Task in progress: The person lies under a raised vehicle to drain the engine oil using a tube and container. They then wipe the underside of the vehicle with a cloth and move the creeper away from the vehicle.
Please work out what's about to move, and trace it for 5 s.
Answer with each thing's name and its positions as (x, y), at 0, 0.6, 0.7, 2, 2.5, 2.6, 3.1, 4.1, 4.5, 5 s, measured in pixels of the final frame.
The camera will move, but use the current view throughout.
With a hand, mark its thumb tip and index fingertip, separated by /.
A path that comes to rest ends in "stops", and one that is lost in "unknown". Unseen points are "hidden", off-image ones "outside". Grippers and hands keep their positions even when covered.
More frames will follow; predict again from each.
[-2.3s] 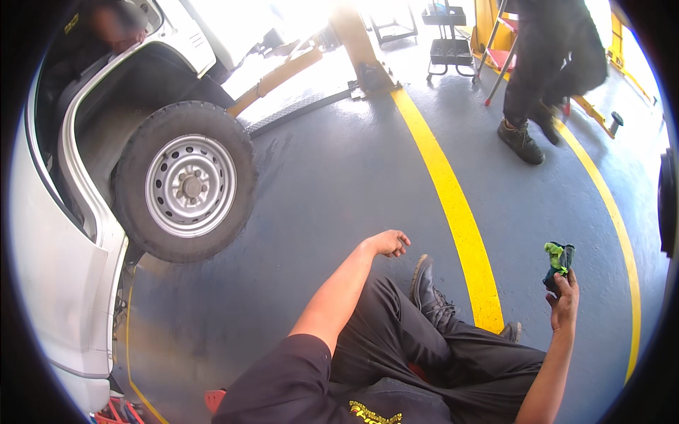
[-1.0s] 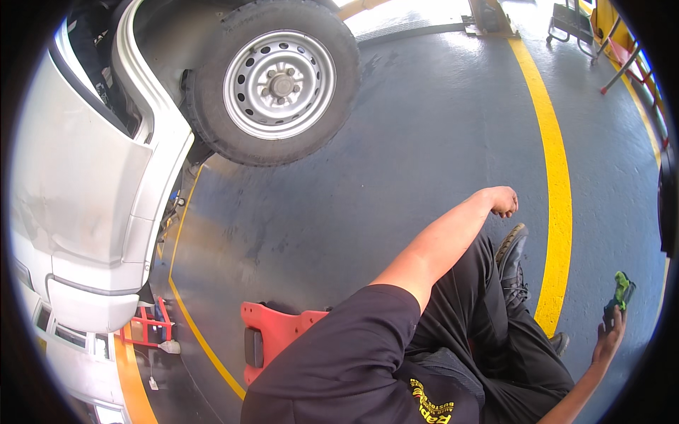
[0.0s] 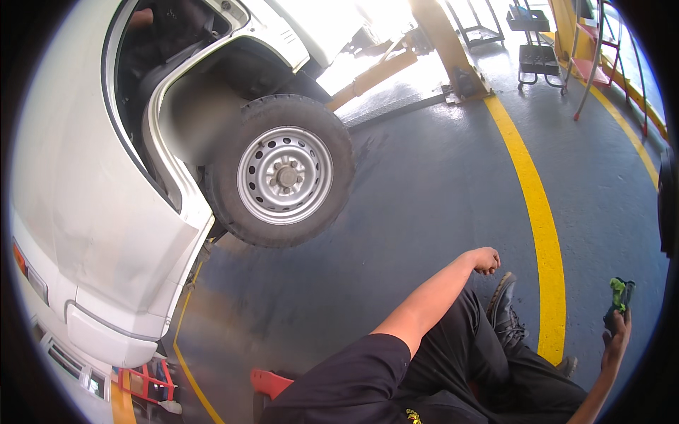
left hand: (494, 267)/(497, 267) (493, 268)/(497, 267) (492, 268)/(497, 267) (489, 270)/(496, 268) (491, 270)/(498, 268) (490, 271)/(497, 269) (489, 271)/(497, 269) (490, 272)/(496, 269) (487, 272)/(493, 269) (412, 268)/(412, 263)

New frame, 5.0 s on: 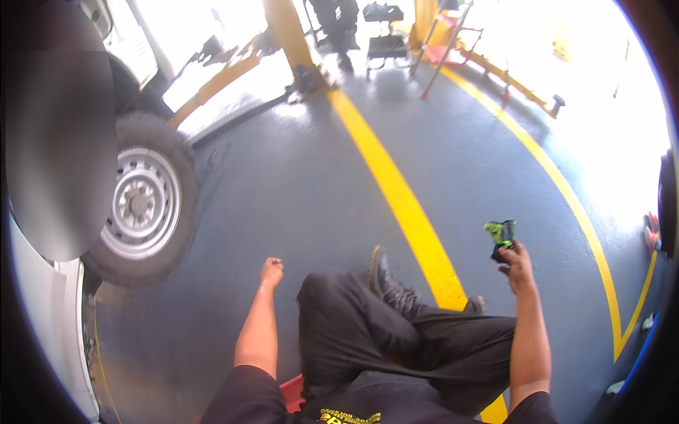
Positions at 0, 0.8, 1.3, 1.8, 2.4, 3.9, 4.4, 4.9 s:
green and black cloth: (501, 237) hidden hidden (367, 213) (378, 261) (557, 42) outside outside
red plastic mechanic's creeper: (292, 394) (292, 394) (292, 394) (292, 394) (319, 418) hidden hidden outside
left hand: (287, 263)/(285, 259) (280, 332)/(265, 327) (277, 331)/(262, 327) (292, 324)/(298, 328) (423, 362)/(415, 372) unknown
right hand: (505, 252)/(510, 240) (402, 194)/(397, 186) (416, 172)/(408, 170) (383, 202)/(368, 199) (399, 243)/(374, 251) (570, 42)/(554, 45) (512, 3)/(497, 1) outside

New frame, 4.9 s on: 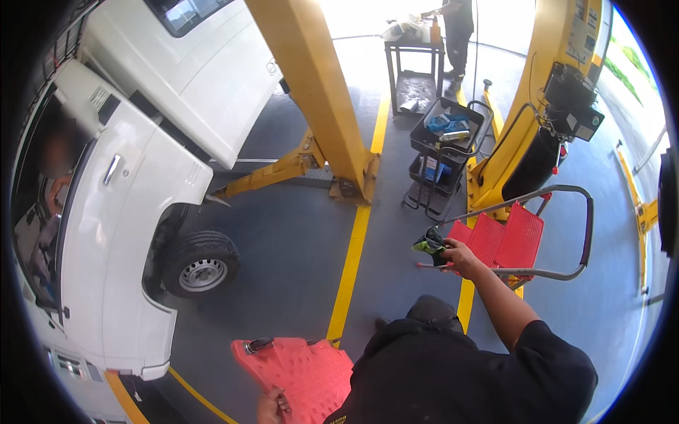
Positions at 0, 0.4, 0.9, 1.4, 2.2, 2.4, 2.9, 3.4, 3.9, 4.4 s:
green and black cloth: (431, 246) (428, 222) (458, 198) (445, 162) (461, 214) (441, 206) (454, 146) (471, 65) (442, 55) hidden
red plastic mechanic's creeper: (301, 379) (319, 279) (335, 195) (364, 132) (409, 82) (419, 78) (423, 70) stops
left hand: (280, 390)/(280, 396) (300, 289)/(299, 295) (331, 166)/(326, 170) (367, 80)/(366, 82) (420, 47)/(416, 47) (423, 52)/(420, 51) (428, 44)/(425, 44) (416, 28)/(417, 24) (404, 17)/(408, 16) (411, 71)/(414, 73)
right hand: (439, 263)/(435, 246) (445, 223)/(440, 211) (466, 163)/(462, 158) (452, 135)/(453, 139) (482, 163)/(473, 168) (461, 164)/(455, 172) (461, 118)/(462, 127) (445, 25)/(446, 27) (428, 20)/(431, 24) (439, 43)/(442, 46)

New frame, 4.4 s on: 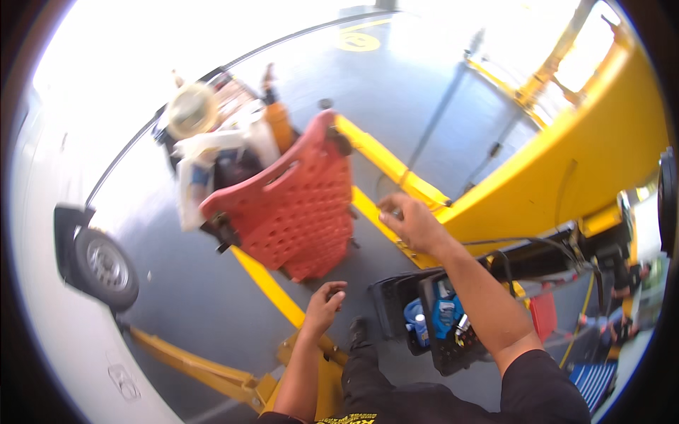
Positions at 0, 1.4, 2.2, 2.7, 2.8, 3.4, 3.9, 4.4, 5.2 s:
green and black cloth: hidden hidden hidden (290, 247) (290, 247) (304, 233) (308, 249) hidden hidden
left hand: (342, 295)/(344, 286) (355, 332)/(350, 329) (292, 337)/(294, 339) (282, 303)/(285, 301) (269, 309)/(271, 306) (270, 310)/(272, 307) (280, 312)/(280, 311) (291, 310)/(291, 308) (326, 343)/(327, 348)
right hand: (383, 215)/(384, 209) (512, 389)/(508, 386) (434, 281)/(431, 271) (308, 308)/(309, 305) (288, 303)/(290, 301) (306, 241)/(309, 234) (310, 252)/(318, 249) (271, 266)/(271, 263) (425, 404)/(424, 401)

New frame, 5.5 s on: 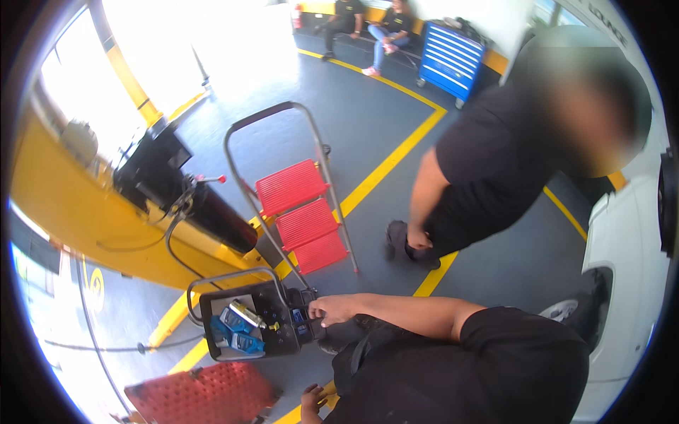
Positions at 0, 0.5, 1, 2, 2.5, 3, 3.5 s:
left hand: (319, 390)/(316, 386) (307, 368)/(307, 366) (320, 354)/(320, 354) (387, 273)/(383, 277) (475, 171)/(475, 175) (497, 139)/(495, 142) (561, 133)/(560, 135)
right hand: (322, 328)/(314, 318) (470, 313)/(481, 308) (561, 281)/(553, 285) (516, 269)/(512, 271) (523, 273)/(520, 275) (565, 199)/(563, 201) (562, 203)/(560, 202)

